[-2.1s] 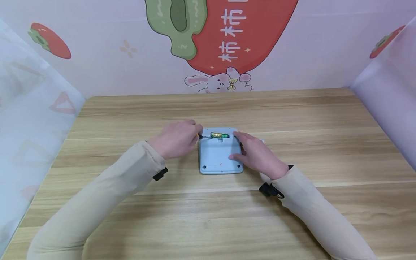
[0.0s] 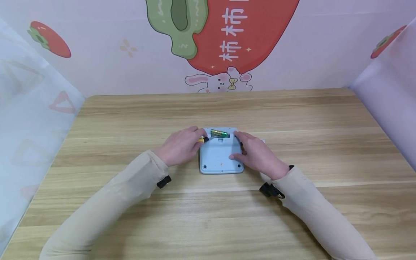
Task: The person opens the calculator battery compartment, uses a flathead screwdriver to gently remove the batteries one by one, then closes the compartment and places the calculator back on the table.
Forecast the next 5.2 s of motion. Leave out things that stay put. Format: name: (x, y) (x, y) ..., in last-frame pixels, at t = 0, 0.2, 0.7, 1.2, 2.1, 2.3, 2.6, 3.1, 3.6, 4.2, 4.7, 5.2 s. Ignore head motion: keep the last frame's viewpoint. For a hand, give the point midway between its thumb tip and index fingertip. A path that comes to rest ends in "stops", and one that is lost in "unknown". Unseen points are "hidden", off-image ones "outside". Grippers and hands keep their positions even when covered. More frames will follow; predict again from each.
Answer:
yellow-handled flathead screwdriver: (204, 139) (204, 139) (203, 139) (202, 137) (192, 134) (189, 133) (187, 132) (184, 136) (179, 140) (175, 147) stops
green and gold battery: (220, 134) (219, 131) (219, 93) stops
left hand: (204, 141) (204, 141) (204, 141) (201, 140) (191, 136) (188, 135) (186, 134) (185, 135) (179, 140) (174, 147) stops

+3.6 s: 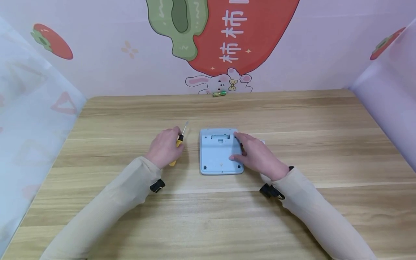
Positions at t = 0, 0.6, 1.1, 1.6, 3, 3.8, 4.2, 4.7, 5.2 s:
yellow-handled flathead screwdriver: (179, 141) (176, 148) stops
left hand: (180, 141) (175, 147) (174, 149) (174, 149) (206, 143) (214, 146) stops

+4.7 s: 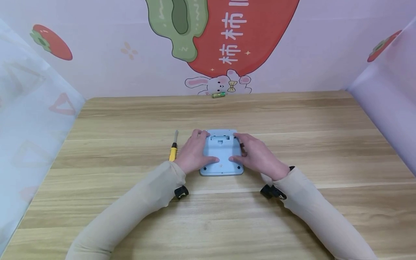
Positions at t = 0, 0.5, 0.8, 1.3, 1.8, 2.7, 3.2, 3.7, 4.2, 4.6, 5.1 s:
light blue battery cover: hidden (251, 142) (251, 142) (255, 142) (254, 143) (253, 143) (249, 138) (243, 136) (234, 137) (229, 137) (224, 138)
right hand: (233, 147) (236, 145) (246, 144) (254, 144) (254, 145) (253, 145) (250, 140) (242, 137) (233, 138) (229, 139) (222, 140)

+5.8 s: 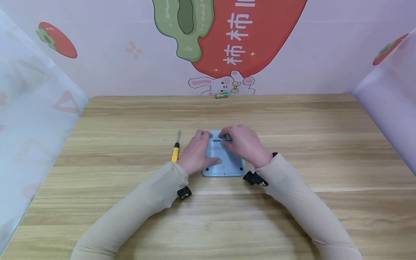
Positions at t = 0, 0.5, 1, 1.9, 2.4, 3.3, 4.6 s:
left hand: (217, 148) (217, 148) (217, 149) (217, 148) (217, 149) (210, 142) (208, 144)
right hand: (221, 141) (221, 141) (221, 142) (222, 142) (221, 143) (232, 143) (232, 144)

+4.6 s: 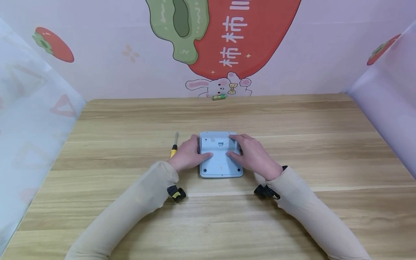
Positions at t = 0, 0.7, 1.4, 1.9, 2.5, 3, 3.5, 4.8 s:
light blue calculator: (220, 155) (223, 152) (220, 149) (219, 147) (218, 145) (219, 143) (223, 144) (222, 147)
light blue battery cover: (220, 140) (223, 136) (223, 134) (223, 132) hidden hidden hidden hidden
left hand: (206, 146) (202, 138) (211, 137) (217, 140) (218, 134) (221, 137) (222, 143) (207, 142)
right hand: (229, 145) (228, 138) (225, 137) (224, 135) (222, 134) (226, 131) (230, 127) (240, 130)

